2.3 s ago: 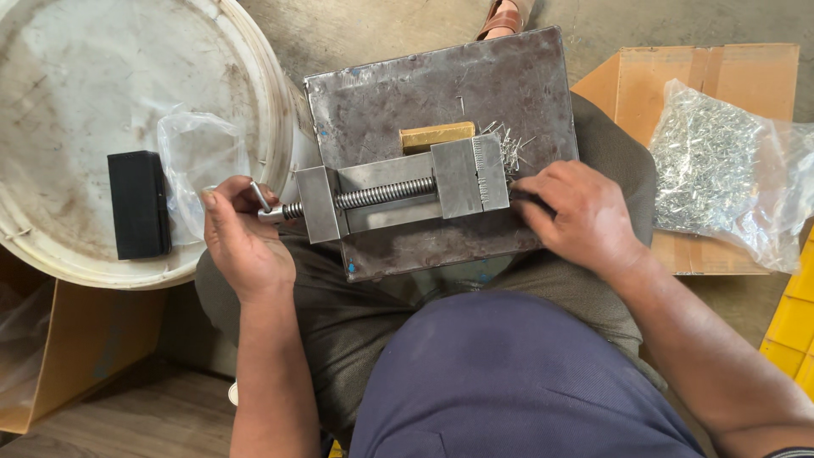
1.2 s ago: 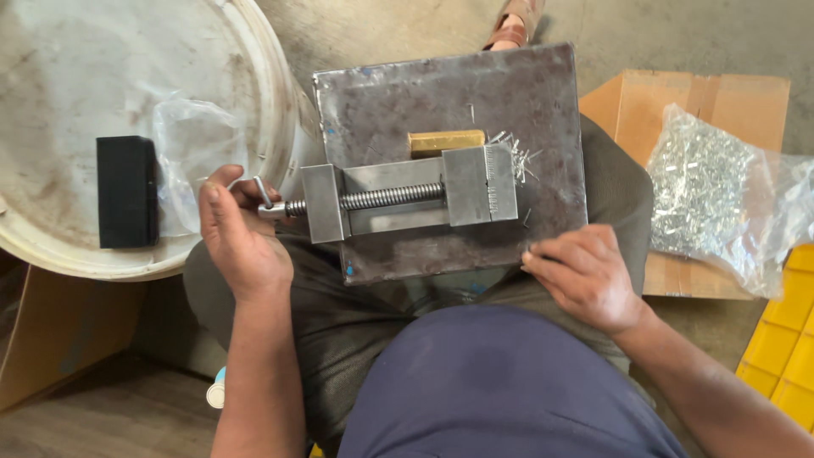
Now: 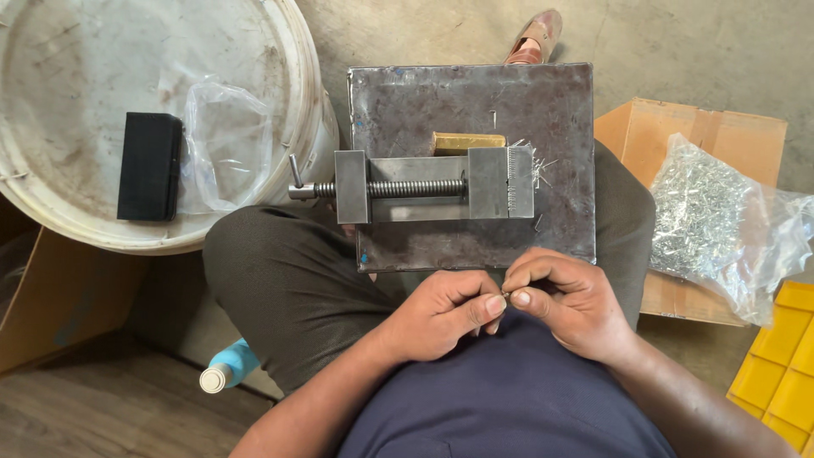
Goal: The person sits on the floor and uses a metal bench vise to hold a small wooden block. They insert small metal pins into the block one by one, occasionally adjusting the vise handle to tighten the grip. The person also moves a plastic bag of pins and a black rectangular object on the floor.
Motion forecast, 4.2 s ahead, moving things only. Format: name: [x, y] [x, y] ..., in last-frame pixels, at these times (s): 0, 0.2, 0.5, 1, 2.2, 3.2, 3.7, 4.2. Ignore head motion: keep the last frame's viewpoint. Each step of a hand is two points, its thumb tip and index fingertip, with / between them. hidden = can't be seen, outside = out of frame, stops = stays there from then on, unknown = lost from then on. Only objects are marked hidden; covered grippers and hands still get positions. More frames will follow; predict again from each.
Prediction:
small metal pin: [505, 294] [504, 285] [524, 194] [517, 190] [516, 189] [517, 190] [516, 191] hidden
left hand: [499, 302]/[495, 320] [494, 286]/[489, 307] [490, 274]/[481, 272] stops
right hand: [514, 298]/[513, 293] [514, 284]/[517, 276] [540, 199]/[545, 189] [531, 195]/[533, 185] [528, 196]/[529, 185] [533, 195]/[533, 184] [530, 196]/[531, 185] [564, 199]/[563, 188]

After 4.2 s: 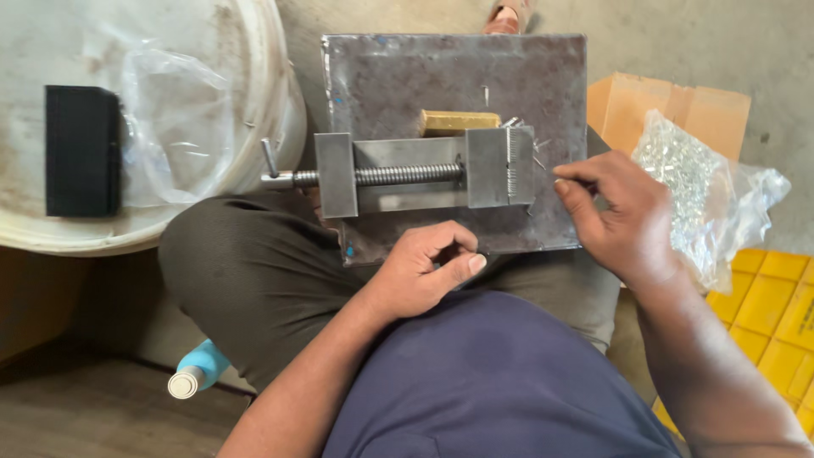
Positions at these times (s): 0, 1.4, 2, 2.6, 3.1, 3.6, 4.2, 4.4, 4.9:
small metal pin: hidden [517, 246] [517, 251] [488, 264] [514, 203] [510, 204] hidden hidden hidden
left hand: [479, 263]/[471, 260] [478, 259]/[464, 258] [483, 263]/[471, 255] [483, 258]/[476, 280] [486, 264]/[484, 262] [488, 269]/[487, 262] [483, 265]/[477, 262] [484, 265]/[476, 263] [476, 260]/[473, 257]
right hand: [559, 184]/[560, 172] [525, 253]/[527, 247] [524, 257]/[526, 250] [492, 272]/[501, 260] [528, 210]/[535, 201] [517, 210]/[520, 198] [528, 220]/[530, 205] [525, 220]/[522, 204] [539, 223]/[539, 206]

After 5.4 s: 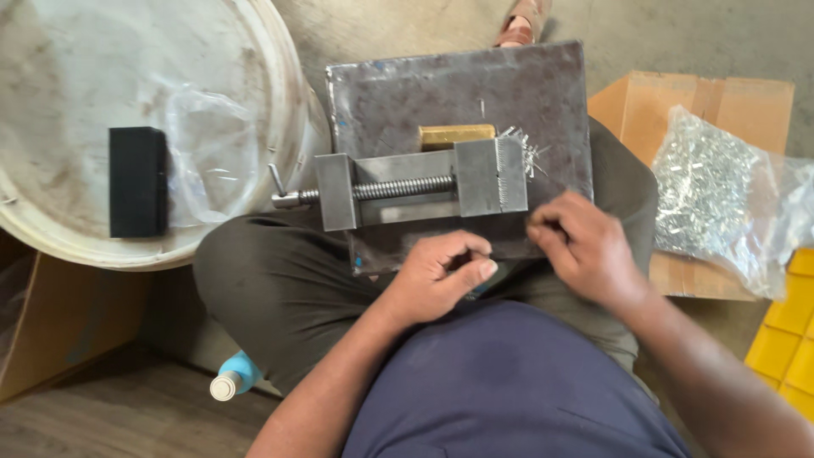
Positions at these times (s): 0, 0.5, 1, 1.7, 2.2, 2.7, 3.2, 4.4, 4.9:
small metal pin: [529, 229] [500, 260] [514, 212] [502, 201] hidden hidden hidden hidden hidden
small metal pin: hidden hidden hidden hidden hidden [524, 164] [544, 195] [491, 270] [488, 263]
left hand: [492, 269]/[488, 256] [497, 276]/[496, 270] [495, 276]/[494, 252] [494, 277]/[496, 256] [492, 274]/[489, 254] [492, 271]/[487, 255] [491, 269]/[487, 251] [484, 268]/[488, 278] [478, 261]/[483, 278]
right hand: [531, 228]/[532, 219] [508, 264]/[506, 257] [524, 214]/[532, 206] [510, 208]/[509, 191] [567, 158]/[567, 144] [531, 172]/[530, 160] [563, 191]/[560, 190] [498, 277]/[499, 264] [494, 267]/[499, 259]

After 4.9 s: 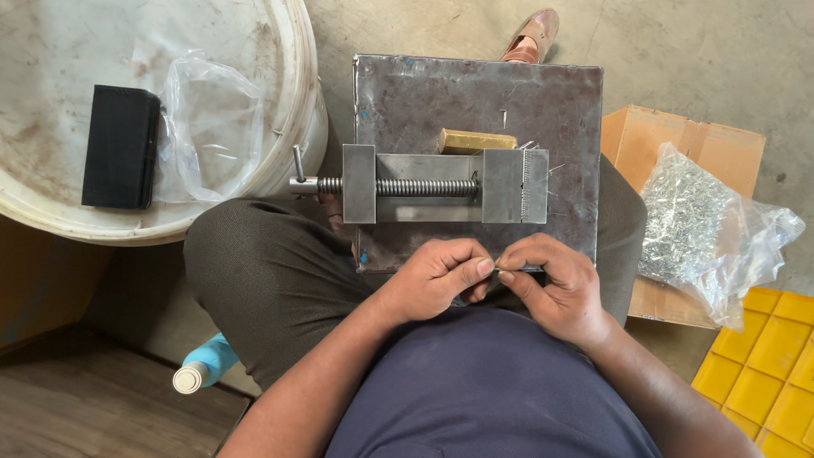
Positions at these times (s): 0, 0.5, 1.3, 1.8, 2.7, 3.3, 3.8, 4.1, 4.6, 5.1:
small metal pin: [496, 267] [533, 221] [526, 215] hidden hidden hidden hidden hidden hidden hidden
small metal pin: hidden hidden hidden [552, 210] [539, 247] [510, 270] [526, 252] [535, 218] [526, 217] [487, 261]
left hand: [488, 264]/[489, 282] [500, 276]/[497, 272] [498, 280]/[496, 272] [495, 275]/[491, 275] [509, 289]/[503, 268] [507, 281]/[505, 276] [504, 281]/[501, 271] [504, 280]/[502, 269] [505, 280]/[503, 268] [474, 252]/[475, 255]
right hand: [501, 272]/[508, 264] [547, 228]/[555, 220] [533, 226]/[539, 209] [565, 217]/[565, 203] [543, 254]/[545, 244] [517, 273]/[515, 265] [535, 256]/[541, 246] [552, 221]/[555, 215] [536, 220]/[540, 213] [532, 239]/[538, 231]

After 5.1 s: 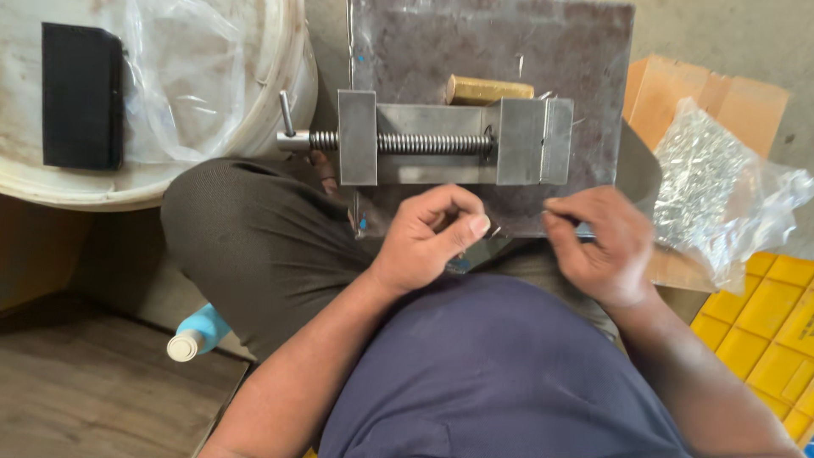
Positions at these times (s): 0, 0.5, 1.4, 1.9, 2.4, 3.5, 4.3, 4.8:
small metal pin: [495, 232] [501, 240] [510, 234] [497, 219] [499, 216] [552, 192] [550, 186] [548, 179]
left hand: [481, 222]/[481, 225] [496, 242]/[485, 237] [503, 230]/[493, 219] [493, 214]/[486, 207] [490, 215]/[484, 204] [499, 216]/[475, 210] [496, 222]/[480, 210] [495, 223]/[481, 212]
right hand: [545, 208]/[553, 200] [506, 246]/[505, 238] [512, 240]/[513, 227] [501, 234]/[502, 220] [498, 227]/[499, 214] [562, 195]/[569, 187] [559, 194]/[559, 179] [553, 194]/[554, 176]

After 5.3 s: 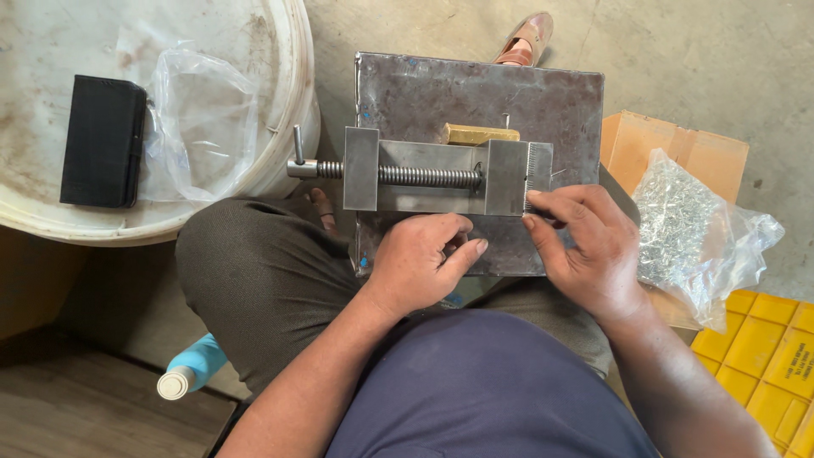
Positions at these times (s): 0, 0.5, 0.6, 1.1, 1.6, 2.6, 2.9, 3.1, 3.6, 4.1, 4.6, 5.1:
small metal pin: hidden hidden hidden hidden [546, 169] [560, 227] [549, 241] [534, 253] [507, 259] [535, 221] [524, 216] hidden
left hand: [481, 247]/[467, 236] [515, 236]/[477, 198] [515, 226]/[471, 172] [506, 222]/[440, 149] [504, 222]/[447, 157] [510, 226]/[458, 164] [519, 261]/[492, 226] [518, 272]/[507, 250] [513, 261]/[497, 253] [515, 238]/[480, 200] [506, 226]/[468, 177] [502, 227]/[463, 175]
right hand: [526, 218]/[536, 195] [558, 207]/[563, 195] [548, 215]/[551, 204] [556, 192]/[561, 179] [553, 175]/[551, 166] [574, 225]/[568, 220] [569, 239]/[555, 239] [549, 251]/[534, 251] [512, 269]/[515, 257] [544, 224]/[551, 219] [535, 222]/[542, 211] [571, 196]/[574, 183]

